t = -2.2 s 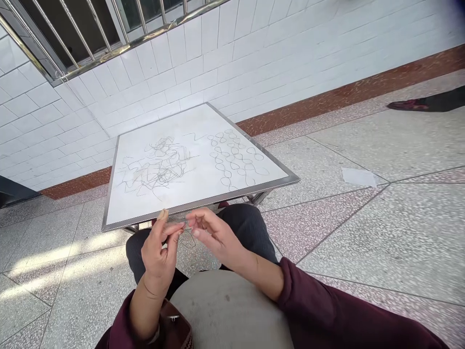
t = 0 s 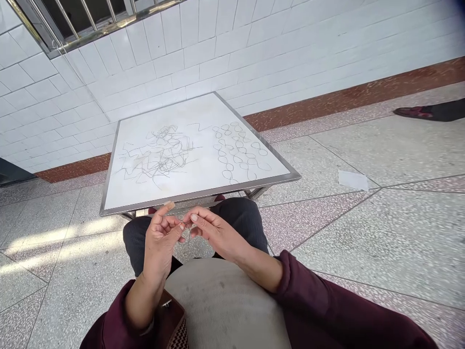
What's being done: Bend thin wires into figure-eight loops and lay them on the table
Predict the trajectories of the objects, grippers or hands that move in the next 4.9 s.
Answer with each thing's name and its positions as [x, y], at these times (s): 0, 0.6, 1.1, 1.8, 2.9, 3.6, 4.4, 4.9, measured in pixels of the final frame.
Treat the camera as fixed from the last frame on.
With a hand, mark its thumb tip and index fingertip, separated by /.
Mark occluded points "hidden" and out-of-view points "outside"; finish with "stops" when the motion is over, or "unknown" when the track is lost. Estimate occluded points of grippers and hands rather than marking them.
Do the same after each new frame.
thin wire bent into a figure-eight: [187, 227] [184, 239] [184, 234] [182, 231] [178, 223] [180, 223] stops
left hand: [184, 222]/[174, 206] [189, 241]/[182, 219] [186, 236]/[180, 218] [185, 233]/[180, 217] [178, 229]/[171, 212] [176, 227]/[167, 210] [176, 225]/[168, 210] [178, 227]/[171, 213]
right hand: [192, 215]/[184, 220] [184, 236]/[180, 240] [186, 227]/[182, 233] [185, 226]/[184, 234] [183, 218]/[177, 222] [184, 218]/[182, 220] [186, 215]/[184, 220] [188, 215]/[184, 219]

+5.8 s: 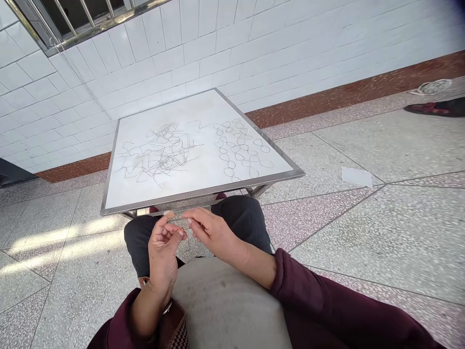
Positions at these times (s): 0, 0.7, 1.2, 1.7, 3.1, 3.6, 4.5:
thin wire bent into a figure-eight: [183, 223] [183, 223] [186, 226] [188, 228] [186, 237] [186, 237] [192, 243]
left hand: [180, 229]/[172, 215] [183, 229]/[174, 213] [183, 229]/[173, 213] [190, 232]/[181, 214] [182, 231]/[174, 221] [183, 238]/[175, 223] [193, 244]/[181, 222]
right hand: [191, 219]/[182, 222] [187, 216]/[183, 219] [188, 220]/[185, 221] [192, 227]/[190, 228] [192, 233]/[188, 239] [189, 241]/[188, 237] [189, 239]/[193, 240]

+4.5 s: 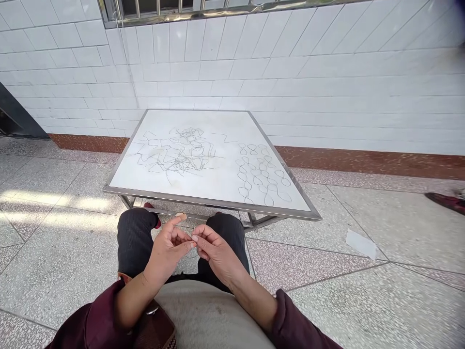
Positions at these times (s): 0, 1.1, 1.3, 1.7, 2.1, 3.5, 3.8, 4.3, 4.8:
thin wire bent into a figure-eight: [193, 239] [190, 245] [190, 244] [188, 242] [188, 240] [186, 229] [189, 224] [187, 228] [190, 229]
left hand: [196, 240]/[186, 217] [194, 253]/[186, 221] [193, 253]/[188, 223] [191, 249]/[186, 221] [193, 250]/[192, 225] [183, 227]/[178, 218] [181, 225]/[182, 222] [192, 237]/[187, 227] [189, 232]/[182, 221]
right hand: [193, 234]/[194, 238] [188, 236]/[188, 239] [189, 235]/[189, 240] [187, 235]/[187, 237] [188, 230]/[189, 237] [192, 232]/[189, 232] [198, 226]/[193, 229] [193, 228]/[188, 231] [195, 230]/[192, 227]

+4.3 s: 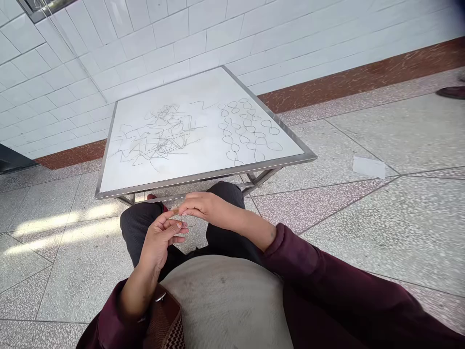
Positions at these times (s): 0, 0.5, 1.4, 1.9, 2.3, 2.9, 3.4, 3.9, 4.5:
thin wire bent into a figure-eight: [177, 213] [180, 214] [181, 220] [181, 222] [184, 224] [182, 218] [179, 214] [183, 204] [186, 198]
left hand: [183, 221]/[179, 212] [178, 217]/[173, 208] [185, 227]/[176, 205] [185, 229]/[174, 206] [189, 232]/[179, 207] [180, 223]/[166, 204] [176, 219]/[166, 205] [173, 215]/[176, 205] [180, 210]/[180, 201]
right hand: [181, 212]/[179, 216] [183, 214]/[182, 211] [184, 213]/[180, 217] [183, 216]/[181, 221] [184, 217]/[184, 226] [184, 213]/[182, 215] [181, 212]/[181, 211] [187, 203]/[187, 205] [191, 195]/[191, 194]

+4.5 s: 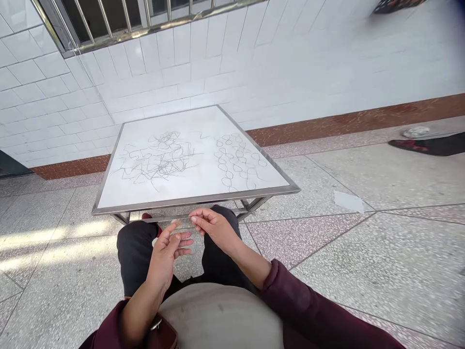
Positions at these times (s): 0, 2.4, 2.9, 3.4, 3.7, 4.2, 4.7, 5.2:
thin wire bent into a figure-eight: [185, 220] [207, 146] stops
thin kinked wire: [196, 134] [204, 117] [173, 191] [162, 222] [162, 230] [169, 228] [167, 226] [166, 225]
right hand: [191, 217]/[190, 217] [209, 122]/[205, 122] [184, 191]/[179, 193] [174, 221]/[172, 218] [177, 224]/[175, 227] [176, 232]/[173, 232] [176, 228]/[171, 225] [182, 225]/[176, 226]

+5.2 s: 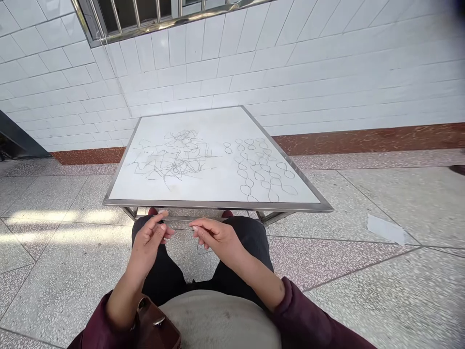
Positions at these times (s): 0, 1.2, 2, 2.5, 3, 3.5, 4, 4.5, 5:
thin kinked wire: [180, 227] [184, 238] [186, 238] [187, 241] [190, 238] [196, 242] [189, 236] [187, 232] [183, 231]
left hand: [166, 224]/[166, 214] [182, 238]/[170, 210] [183, 240]/[188, 219] [186, 246]/[193, 220] [185, 244]/[192, 225] [185, 245]/[198, 231] [178, 240]/[185, 222] [174, 239]/[179, 219] [170, 233]/[172, 213]
right hand: [194, 228]/[188, 228] [184, 242]/[182, 239] [189, 239]/[190, 254] [187, 239]/[187, 243] [190, 232]/[192, 238] [191, 230]/[195, 240] [196, 227]/[192, 238] [194, 233]/[194, 241] [192, 229]/[190, 234]

